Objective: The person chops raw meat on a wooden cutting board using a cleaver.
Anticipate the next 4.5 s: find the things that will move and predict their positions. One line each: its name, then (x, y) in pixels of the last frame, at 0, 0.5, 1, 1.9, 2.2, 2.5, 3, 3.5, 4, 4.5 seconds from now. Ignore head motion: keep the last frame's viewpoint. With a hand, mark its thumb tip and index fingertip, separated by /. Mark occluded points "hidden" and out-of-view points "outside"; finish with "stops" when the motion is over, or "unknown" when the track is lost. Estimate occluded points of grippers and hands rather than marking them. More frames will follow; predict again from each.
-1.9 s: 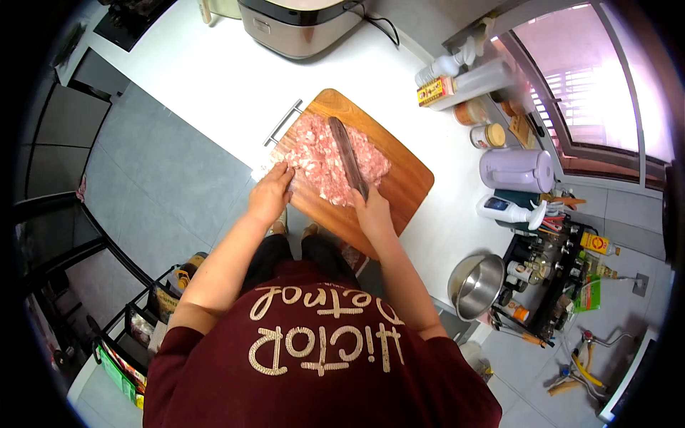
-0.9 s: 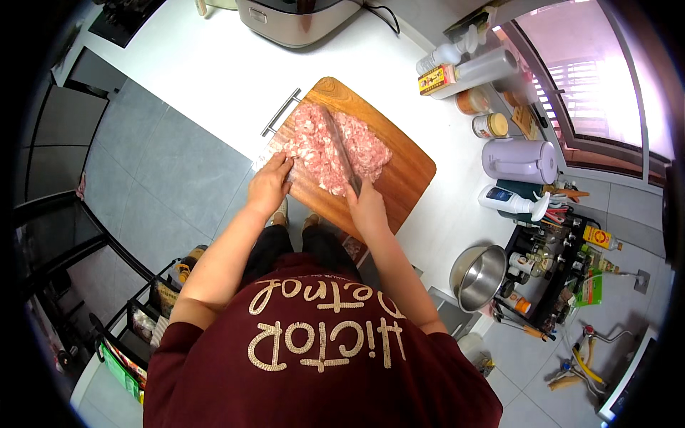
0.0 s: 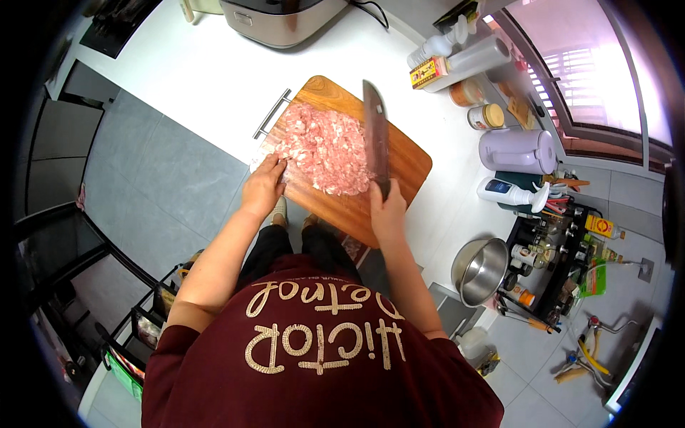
steel cleaver: (377, 137) (351, 147) (344, 150) (363, 146) (359, 137) (356, 135) (348, 139) (356, 138) (357, 131) (392, 111)
right hand: (370, 183)/(378, 187) (357, 179)/(366, 179) (352, 184)/(364, 182) (368, 177)/(376, 179) (364, 170)/(375, 172) (361, 165)/(372, 168) (354, 172)/(365, 173) (359, 177)/(370, 180) (361, 175)/(373, 175) (411, 146)/(409, 146)

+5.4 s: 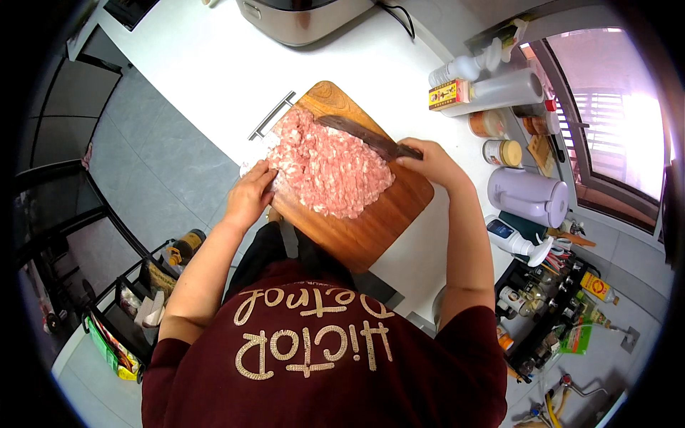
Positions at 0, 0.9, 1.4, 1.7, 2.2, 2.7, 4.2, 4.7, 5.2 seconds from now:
steel cleaver: (367, 137) (348, 166) (344, 168) (354, 171) (354, 168) (359, 165) (377, 173) (370, 162) (370, 174)
right hand: (400, 161)/(398, 152) (351, 210)/(366, 199) (351, 205)/(364, 199) (359, 207)/(375, 197) (357, 215)/(374, 201) (362, 211)/(377, 201) (370, 214)/(382, 211) (371, 210)/(386, 199) (369, 211)/(383, 203)

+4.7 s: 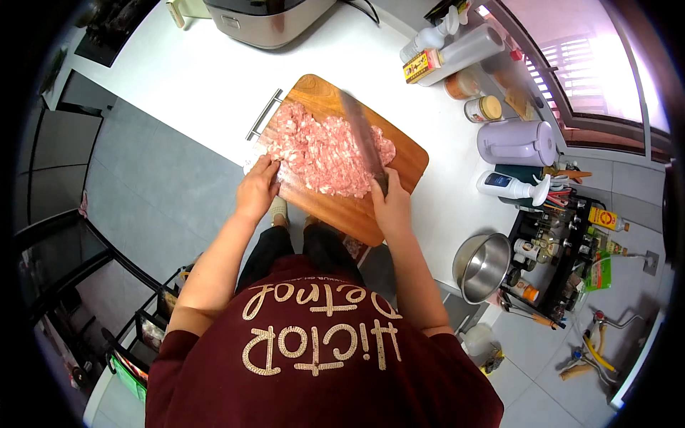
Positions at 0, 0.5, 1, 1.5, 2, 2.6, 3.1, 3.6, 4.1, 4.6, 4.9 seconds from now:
steel cleaver: (364, 138) (366, 150) (365, 149) (398, 168) (356, 135) (342, 154) (359, 141) (369, 135) (368, 145) (349, 151) (341, 155)
right hand: (374, 181)/(386, 170) (372, 184)/(384, 175) (375, 191)/(385, 182) (396, 196)/(395, 200) (362, 182)/(377, 168) (350, 189)/(363, 178) (359, 187)/(370, 179) (369, 176)/(381, 169) (370, 178)/(382, 172) (354, 189)/(366, 181) (351, 194)/(363, 184)

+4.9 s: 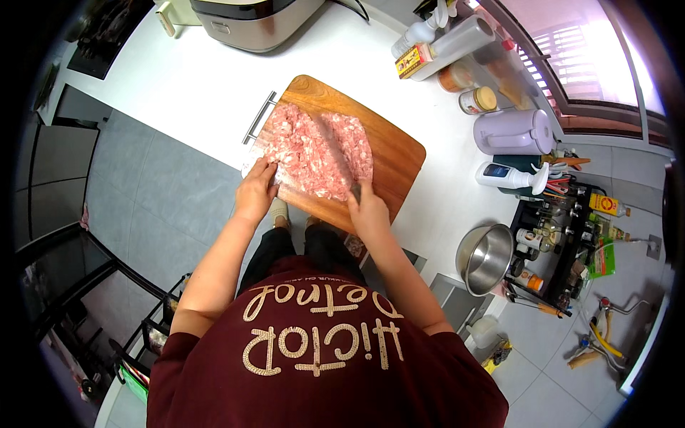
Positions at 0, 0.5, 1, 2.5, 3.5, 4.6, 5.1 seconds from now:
steel cleaver: (336, 154) (369, 135) (359, 138) (344, 152) (320, 167) (380, 155) (373, 164)
right hand: (348, 191)/(360, 181) (372, 177)/(382, 173) (366, 180)/(377, 177) (356, 196)/(367, 186) (338, 213)/(350, 204) (384, 191)/(394, 188) (376, 199)/(386, 196)

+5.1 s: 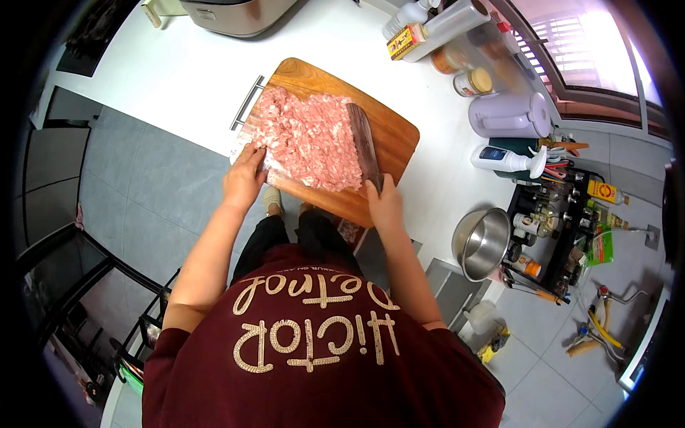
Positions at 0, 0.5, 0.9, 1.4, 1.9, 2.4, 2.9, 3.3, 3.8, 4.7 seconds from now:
steel cleaver: (365, 146) (357, 143) (337, 159) (274, 177) (300, 158) (358, 129) (341, 116) (359, 110) (375, 143) (404, 166)
pile of minced raw meat: (310, 139) (310, 139) (310, 139) (310, 139) (326, 135) (325, 135) (330, 142) stops
left hand: (262, 171)/(262, 148) (263, 172)/(263, 148) (261, 168)/(261, 149) (227, 169)/(228, 156) (244, 166)/(245, 143) (262, 172)/(261, 145) (271, 190)/(267, 153) (270, 187)/(267, 150) (298, 104)/(300, 90) (350, 67)/(347, 66)
right hand: (368, 182)/(379, 178) (361, 183)/(374, 179) (355, 204)/(365, 193) (298, 214)/(312, 199) (311, 192)/(327, 191) (370, 172)/(367, 185) (351, 161)/(368, 151) (365, 162)/(377, 157) (379, 187)/(376, 192) (403, 210)/(401, 216)

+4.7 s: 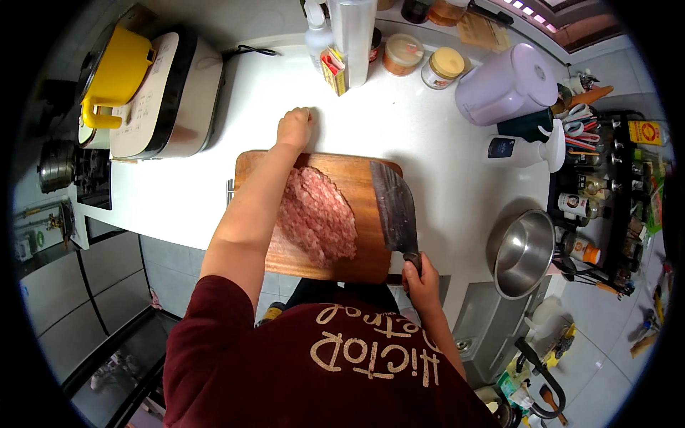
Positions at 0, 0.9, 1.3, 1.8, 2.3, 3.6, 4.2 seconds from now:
steel cleaver: (396, 212) (420, 218) (406, 204) (318, 174) (320, 190) (340, 201) (320, 178)
left hand: (310, 120)/(308, 119) (386, 99)/(385, 99) (298, 189)/(308, 183) (281, 244)/(283, 232) (282, 257)/(265, 237) stops
right hand: (405, 262)/(407, 266) (421, 270)/(422, 271) (412, 259)/(414, 260) (342, 224)/(355, 215) (343, 222)/(359, 211) (384, 216)/(392, 202) (344, 227)/(358, 213)

